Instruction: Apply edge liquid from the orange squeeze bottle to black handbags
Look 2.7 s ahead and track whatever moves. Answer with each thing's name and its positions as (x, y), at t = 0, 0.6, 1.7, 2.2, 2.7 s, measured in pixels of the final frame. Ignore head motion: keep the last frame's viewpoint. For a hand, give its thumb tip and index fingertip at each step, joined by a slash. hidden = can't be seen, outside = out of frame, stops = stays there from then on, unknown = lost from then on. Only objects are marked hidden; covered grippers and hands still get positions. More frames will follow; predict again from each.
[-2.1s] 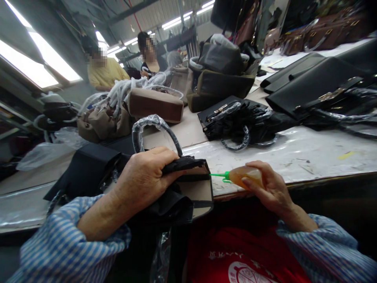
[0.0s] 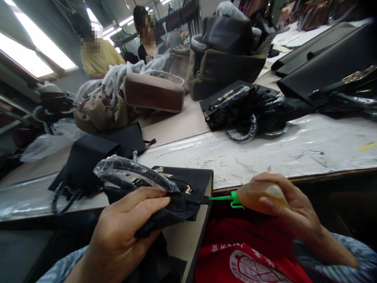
orange squeeze bottle with green nozzle: (259, 197) (260, 195) (259, 206) hidden hidden
left hand: (157, 214)/(169, 203) (156, 219)/(167, 207) (155, 223)/(167, 210) (156, 223)/(169, 210) (160, 219)/(171, 208)
right hand: (256, 194)/(255, 183) (255, 195)/(256, 182) (257, 204)/(254, 191) unknown

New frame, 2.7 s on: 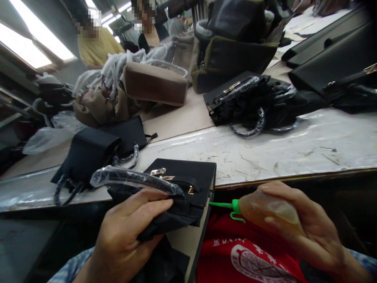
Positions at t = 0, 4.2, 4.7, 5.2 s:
black handbag with tan sides and wrapped handles: (169, 214) (174, 212) (173, 214) (147, 197)
left hand: (162, 215)/(173, 204) (172, 205)/(177, 194) (172, 206)/(178, 196) (137, 174)/(161, 168)

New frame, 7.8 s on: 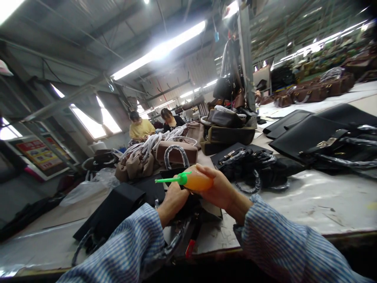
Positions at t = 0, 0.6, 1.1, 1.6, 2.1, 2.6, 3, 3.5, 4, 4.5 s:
orange squeeze bottle with green nozzle: (197, 182) (204, 177) (209, 188) (199, 184) (232, 186) (259, 210) (274, 218) (257, 214) (256, 212) (255, 208)
black handbag with tan sides and wrapped handles: (187, 212) (186, 204) (180, 203) (179, 209) (168, 200) (179, 234) (191, 254) (192, 267) (192, 270) (193, 271)
left hand: (190, 188)/(190, 181) (184, 187)/(184, 185) (173, 183)/(176, 183) (183, 192)/(183, 182) (160, 174)/(163, 173) (191, 197)/(188, 197) (212, 209)/(211, 208) (213, 211)/(211, 210) stops
right hand: (194, 165)/(189, 170) (202, 165)/(198, 167) (208, 176)/(204, 179) (199, 169)/(195, 173) (230, 172)/(222, 175) (256, 199)/(249, 201) (271, 206)/(268, 208) (253, 210)/(255, 207) (253, 209)/(254, 203) (253, 206)/(253, 199)

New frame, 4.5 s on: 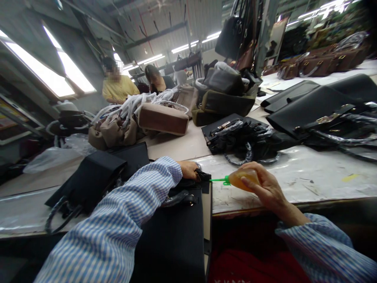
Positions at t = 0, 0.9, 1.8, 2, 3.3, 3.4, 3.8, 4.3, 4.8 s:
orange squeeze bottle with green nozzle: (243, 180) (244, 190) (248, 208) (246, 197) (254, 231) (254, 239) (254, 235) (258, 241) (256, 243)
black handbag with tan sides and wrapped handles: (174, 231) (171, 233) (170, 231) (170, 230) (169, 228) (168, 229) (168, 230) (166, 231) (166, 236)
right hand: (241, 178)/(241, 171) (244, 189)/(241, 182) (245, 202)/(240, 194) (247, 198)/(244, 191) (255, 239)/(247, 219) (257, 245)/(248, 225) (256, 241)/(250, 222) (259, 241)/(252, 224) (256, 243)/(247, 225)

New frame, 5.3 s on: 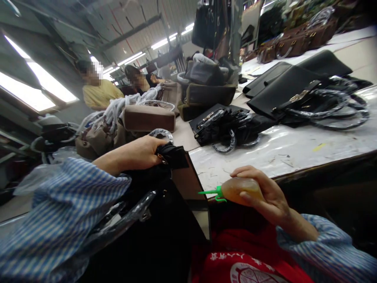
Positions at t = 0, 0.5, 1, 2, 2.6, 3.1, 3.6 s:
orange squeeze bottle with green nozzle: (240, 191) (244, 184) (247, 191) (244, 188) (244, 190) (246, 199) (247, 202)
black handbag with tan sides and wrapped handles: (159, 212) (169, 201) (172, 196) (174, 195) (174, 194) (175, 199) (174, 203)
left hand: (163, 160)/(167, 161) (174, 162)/(178, 155) (185, 170)/(181, 163) (188, 164)/(182, 159) (187, 169)/(179, 162) (182, 177)/(177, 171) (181, 180)/(176, 169)
right hand: (241, 192)/(237, 180) (244, 185)/(242, 173) (247, 193)/(245, 184) (242, 187)/(242, 180) (243, 190)/(241, 183) (243, 197)/(240, 190) (244, 201)/(240, 194)

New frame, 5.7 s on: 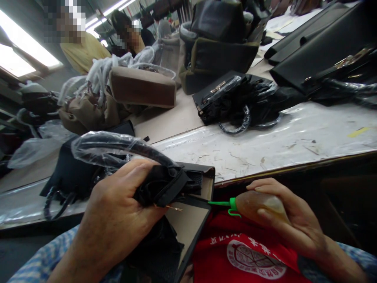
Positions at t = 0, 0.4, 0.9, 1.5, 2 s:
orange squeeze bottle with green nozzle: (259, 208) (265, 211) (259, 209) (268, 210) (272, 228)
left hand: (165, 188)/(168, 180) (160, 200)/(162, 190) (163, 201)/(160, 195) (167, 209)/(160, 200) (156, 210)/(155, 198)
right hand: (261, 210)/(256, 194) (264, 209)/(257, 193) (258, 208)/(254, 194) (263, 205)/(258, 192) (269, 226)/(260, 204)

